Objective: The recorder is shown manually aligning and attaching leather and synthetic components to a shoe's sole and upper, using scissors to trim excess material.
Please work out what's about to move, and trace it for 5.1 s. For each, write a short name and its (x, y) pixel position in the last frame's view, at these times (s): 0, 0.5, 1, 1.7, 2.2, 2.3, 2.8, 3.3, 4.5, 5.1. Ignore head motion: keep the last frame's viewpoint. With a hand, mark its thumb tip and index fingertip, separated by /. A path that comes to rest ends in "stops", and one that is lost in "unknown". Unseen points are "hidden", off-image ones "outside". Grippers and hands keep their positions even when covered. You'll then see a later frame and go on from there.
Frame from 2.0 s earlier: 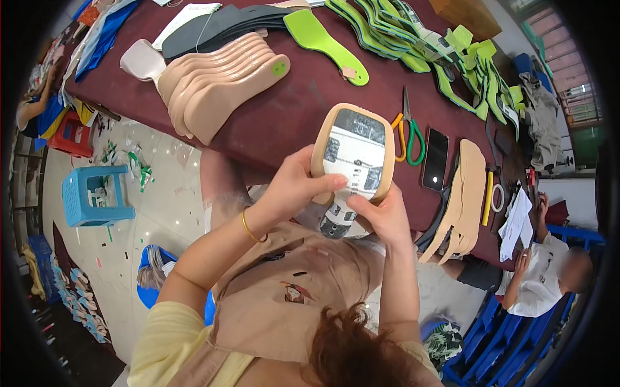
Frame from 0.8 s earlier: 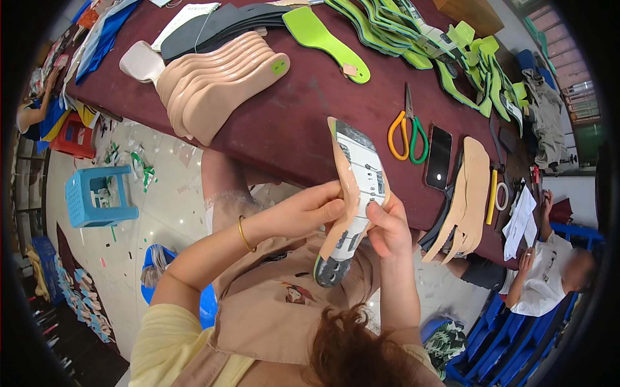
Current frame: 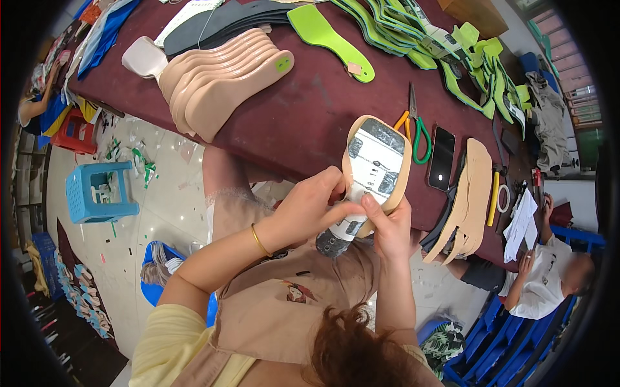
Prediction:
insole wrapped in beige leather: (366, 186) (366, 187) (380, 167) (366, 179) (351, 200) (351, 202) (359, 174) (349, 181) (353, 202) (350, 187)
left hand: (350, 198)/(341, 193) (347, 189)/(343, 194) (352, 174)/(339, 186) (335, 161)/(338, 179) (344, 194)/(349, 202) (343, 198)/(347, 207) (333, 180)/(335, 191) (330, 180)/(335, 197) (345, 213)/(352, 204) (345, 195)/(353, 178)
right hand: (367, 196)/(371, 178) (374, 193)/(373, 172) (359, 186)/(371, 175) (375, 188)/(370, 168) (371, 196)/(352, 177) (371, 198)/(352, 178) (354, 203)/(360, 186) (360, 186)/(358, 173) (379, 199)/(351, 181) (364, 203)/(354, 181)

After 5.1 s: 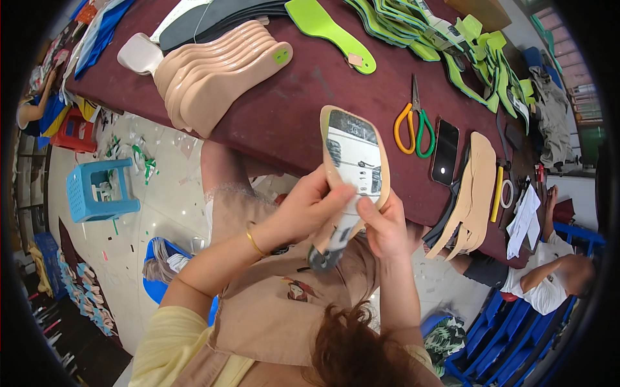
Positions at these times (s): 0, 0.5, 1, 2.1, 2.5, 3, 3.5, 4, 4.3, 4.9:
insole wrapped in beige leather: (353, 182) (352, 174) (323, 160) (329, 121) (337, 130) (337, 133) (339, 132) (332, 130) (323, 184) (319, 206)
left hand: (348, 191)/(356, 173) (339, 169)/(345, 149) (355, 174)/(361, 143) (373, 141)/(370, 132) (365, 141)/(359, 138) (372, 155)/(360, 142) (369, 159)/(375, 157) (356, 181)/(360, 164) (345, 203)/(332, 180) (347, 189)/(347, 177)
right hand: (367, 199)/(357, 176) (355, 198)/(358, 177) (349, 190)/(367, 161) (361, 158)/(364, 141) (383, 156)/(384, 161) (377, 166)/(385, 166) (384, 172)/(387, 170) (385, 180)/(392, 173) (426, 196)/(427, 194) (352, 201)/(349, 199)

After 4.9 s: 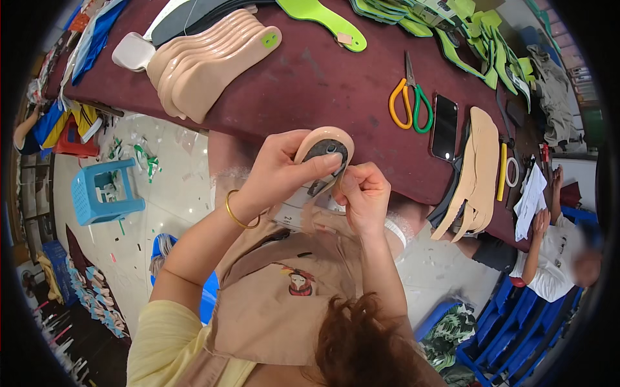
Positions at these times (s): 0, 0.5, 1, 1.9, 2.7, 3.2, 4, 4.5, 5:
insole wrapped in beige leather: (312, 182) (302, 181) (263, 190) (295, 160) (297, 185) (298, 197) (321, 192) (318, 205) (341, 160)
scissors with green and yellow handles: (410, 93) (410, 93) (396, 102) (388, 76) stops
small beige leather scrap: hidden hidden (320, 123) (351, 78) stops
left hand: (337, 161)/(338, 150) (337, 163)/(336, 158) (289, 105)/(299, 116) (292, 106)/(304, 113) (315, 108)/(337, 126) (339, 138)/(349, 153) (343, 179)/(340, 163) (352, 159)/(361, 195) (336, 133)/(356, 154)
right hand: (346, 176)/(343, 175) (336, 166)/(339, 168) (398, 129)/(413, 110) (328, 141)/(344, 135) (315, 138)/(337, 150) (349, 126)/(349, 138) (400, 111)/(377, 124) (425, 122)/(384, 108) (360, 134)/(345, 118)

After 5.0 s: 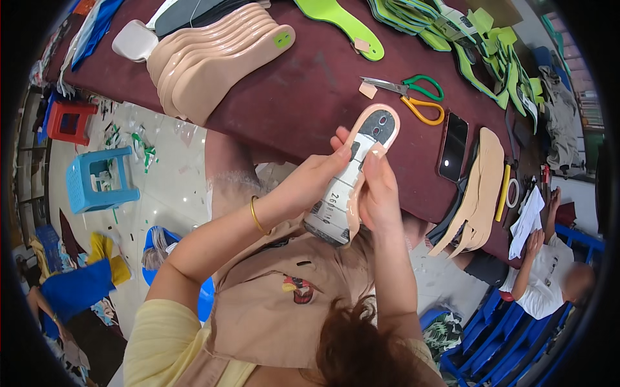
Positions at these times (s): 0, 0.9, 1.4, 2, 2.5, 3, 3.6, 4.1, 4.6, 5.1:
insole wrapped in beige leather: (349, 176) (290, 128) (290, 129) (242, 91) (246, 86) (239, 75) (259, 110) (238, 73) (234, 75) (243, 73)
scissors with green and yellow handles: (410, 94) (411, 90) (405, 80) (429, 73) stops
small beige leather scrap: (361, 45) (361, 45) (361, 45) (361, 45) (361, 45) (361, 45) (383, 89) (346, 149) hidden hidden
left hand: (346, 149)/(363, 170) (330, 140)/(330, 109) (329, 138)/(331, 106) (288, 102)/(294, 84) (256, 90)/(253, 77) (231, 69)/(226, 62) (281, 122)/(282, 90) (256, 69)/(271, 44) (257, 75)/(278, 31) (263, 50)/(257, 32)
right hand: (372, 153)/(356, 132) (421, 93)/(416, 101) (412, 85)/(387, 97) (367, 83)/(379, 80) (347, 155)/(352, 155) (364, 101)/(367, 99) (395, 83)/(387, 85) (347, 148)/(352, 140) (391, 175)/(391, 171) (478, 181)/(487, 179)

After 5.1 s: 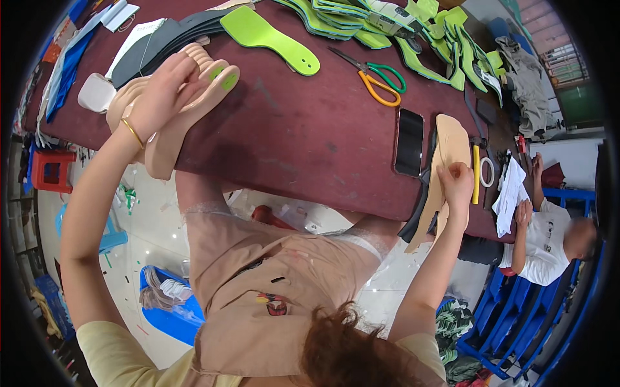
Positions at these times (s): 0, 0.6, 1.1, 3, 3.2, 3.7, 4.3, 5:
insole wrapped in beige leather: (189, 114) (223, 145) (203, 132) (188, 119) stops
flat beige leather insole cover: (452, 164) (450, 171) (451, 170) (303, 144) (300, 144) (301, 142) (295, 140) (295, 140)
green insole with white printed underside: hidden hidden hidden (386, 10) (386, 10) (385, 4) (422, 65) (393, 179)
left hand: (204, 89)/(196, 73) (232, 141)/(226, 128) (215, 118)/(217, 104) (268, 106)/(264, 97) (260, 106)/(261, 99) (262, 102)/(265, 94) (329, 117)/(323, 99) (366, 226)/(378, 178)
right hand: (446, 169)/(455, 166) (459, 173)/(457, 172) (457, 173)/(455, 172) (416, 16)/(425, 17) (421, 2)/(424, 5) (408, 12)/(412, 10) (443, 103)/(449, 95) (392, 210)/(402, 177)

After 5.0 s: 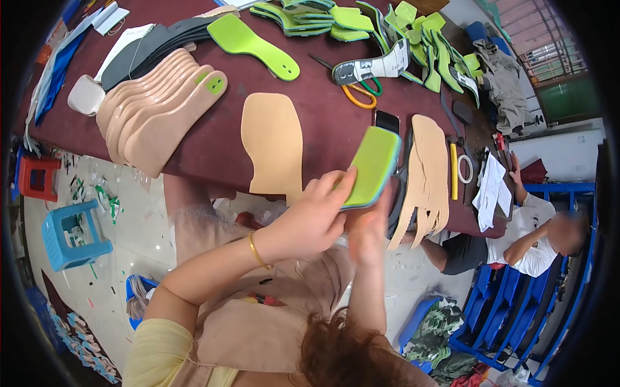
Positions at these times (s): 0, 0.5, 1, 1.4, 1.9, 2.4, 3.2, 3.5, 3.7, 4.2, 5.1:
flat beige leather insole cover: (273, 143) (273, 143) (273, 143) (271, 142) (293, 151) (288, 147) (315, 187) (293, 187) (304, 188) (268, 188) hidden
green insole with white printed underside: (368, 174) (379, 201) (389, 194) (403, 197) (385, 202) (378, 210) (363, 216) (328, 201) (385, 216) (363, 153) (313, 128)
left hand: (344, 221)/(353, 173) (324, 244)/(334, 240) (308, 247)/(309, 246) (244, 101)/(229, 102) (230, 109)/(220, 119) (250, 110)/(247, 106) (291, 171)/(318, 164) (274, 164)/(312, 161) (270, 156)/(309, 158) (239, 155)/(276, 157) (274, 224)/(285, 225)
right hand: (368, 202)/(377, 172) (408, 191)/(384, 163) (382, 198)/(370, 173) (350, 226)/(365, 182) (340, 233)/(354, 188) (329, 243)/(344, 193) (336, 248)/(364, 216) (314, 234)/(337, 214) (344, 233)/(358, 211) (337, 181)/(356, 160) (286, 246)/(284, 223)

